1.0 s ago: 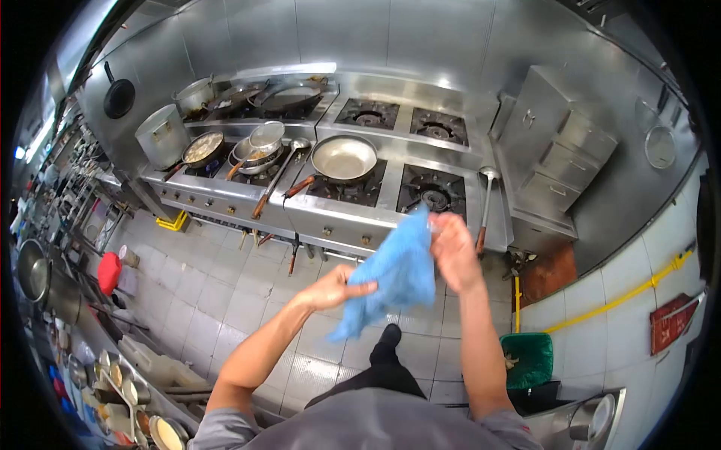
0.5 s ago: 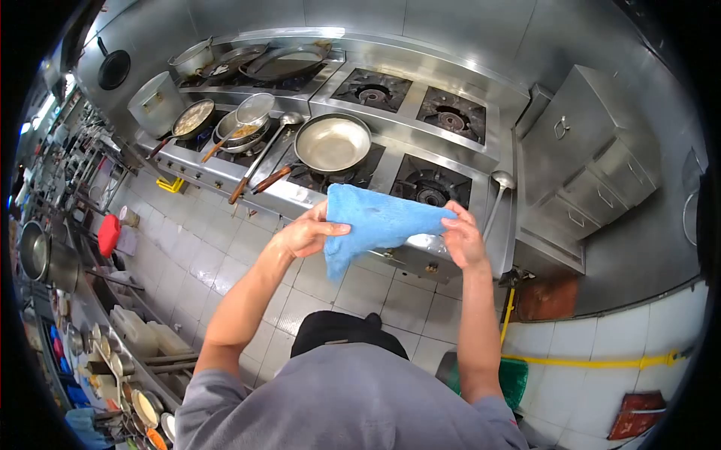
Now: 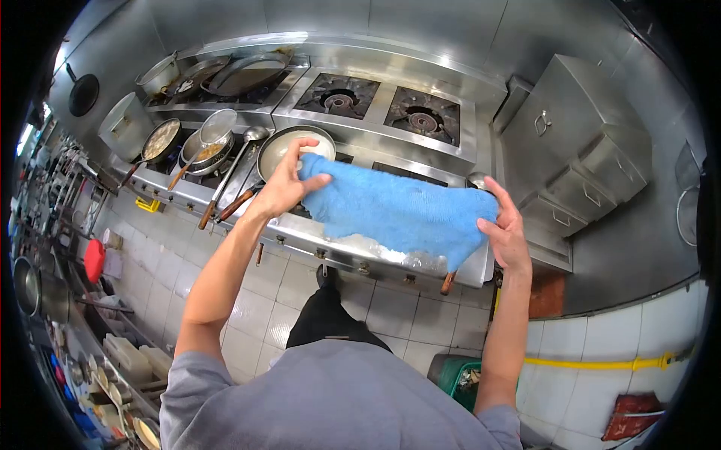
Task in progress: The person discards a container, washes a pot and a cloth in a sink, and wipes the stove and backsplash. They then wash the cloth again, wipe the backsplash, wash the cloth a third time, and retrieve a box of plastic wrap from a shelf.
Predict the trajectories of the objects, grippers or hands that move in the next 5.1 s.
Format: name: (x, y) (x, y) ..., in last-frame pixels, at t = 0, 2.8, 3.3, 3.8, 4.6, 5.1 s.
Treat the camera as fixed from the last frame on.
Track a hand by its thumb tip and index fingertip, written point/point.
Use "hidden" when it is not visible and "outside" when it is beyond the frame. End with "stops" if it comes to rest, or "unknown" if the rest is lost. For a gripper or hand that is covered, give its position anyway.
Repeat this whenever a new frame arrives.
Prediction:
blue cloth: (397, 211) hidden (321, 31) outside outside outside

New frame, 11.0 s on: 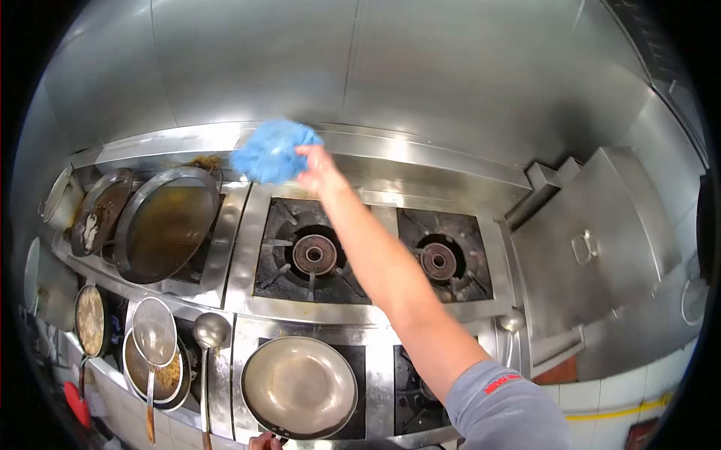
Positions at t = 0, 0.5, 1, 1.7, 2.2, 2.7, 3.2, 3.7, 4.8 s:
blue cloth: (276, 152) (467, 441) outside outside (254, 446) outside outside outside (228, 414)
left hand: (276, 442)/(274, 439) (304, 432)/(305, 433) outside outside outside unknown
right hand: (298, 140)/(293, 138) (476, 440)/(470, 427) outside outside outside outside outside outside outside

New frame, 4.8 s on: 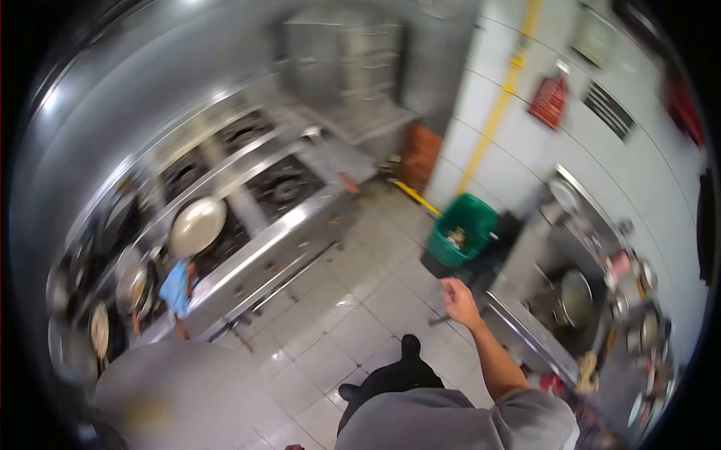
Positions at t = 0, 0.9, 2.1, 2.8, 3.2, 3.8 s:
dark green scouring pad: hidden hidden (573, 204) (542, 182) (386, 215) (248, 204)
left hand: (299, 446)/(302, 446) (357, 382)/(354, 385) (372, 372)/(370, 374) (455, 234)/(449, 227) (374, 202)/(368, 205) (256, 212)/(248, 205)
right hand: (447, 291)/(446, 280) (552, 199)/(555, 188) (577, 196)/(575, 202) (548, 182)/(544, 179) (387, 208)/(382, 204) (257, 197)/(253, 203)

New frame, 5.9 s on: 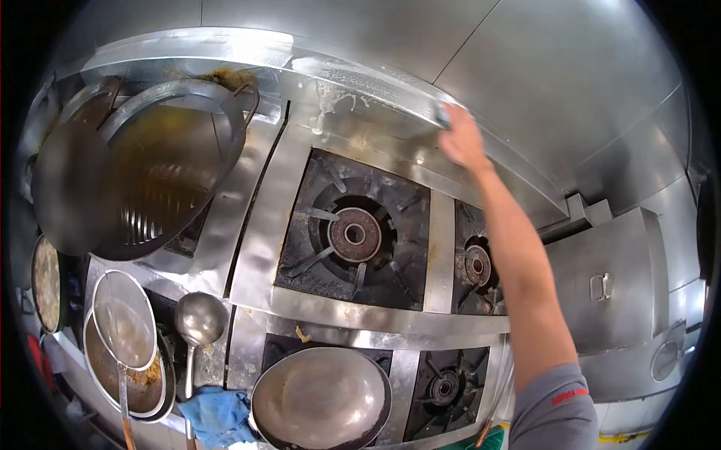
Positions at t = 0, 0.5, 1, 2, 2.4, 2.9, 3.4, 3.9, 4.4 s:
dark green scouring pad: hidden hidden (551, 180) (471, 137) (395, 120) (362, 113) (370, 118) (304, 94) (292, 82)

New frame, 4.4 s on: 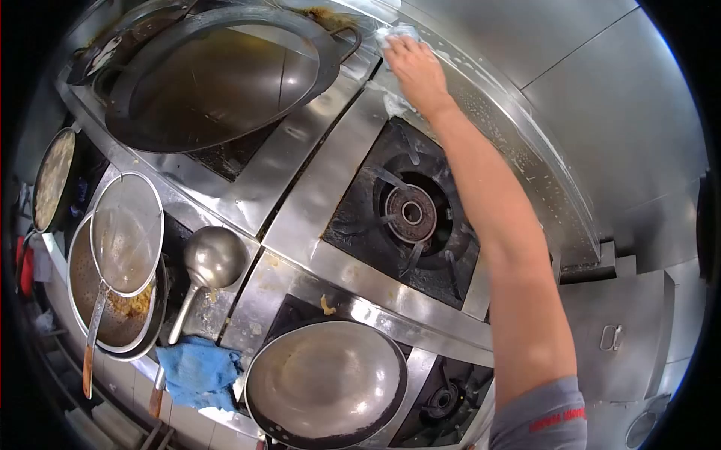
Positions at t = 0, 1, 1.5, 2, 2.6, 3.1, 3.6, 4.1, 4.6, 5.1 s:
dark green scouring pad: (398, 39) (462, 96) hidden hidden (562, 247) (377, 76) (547, 200) (438, 100) (395, 66) (420, 119)
right hand: (417, 75)/(405, 52) (472, 122)/(463, 107) unknown

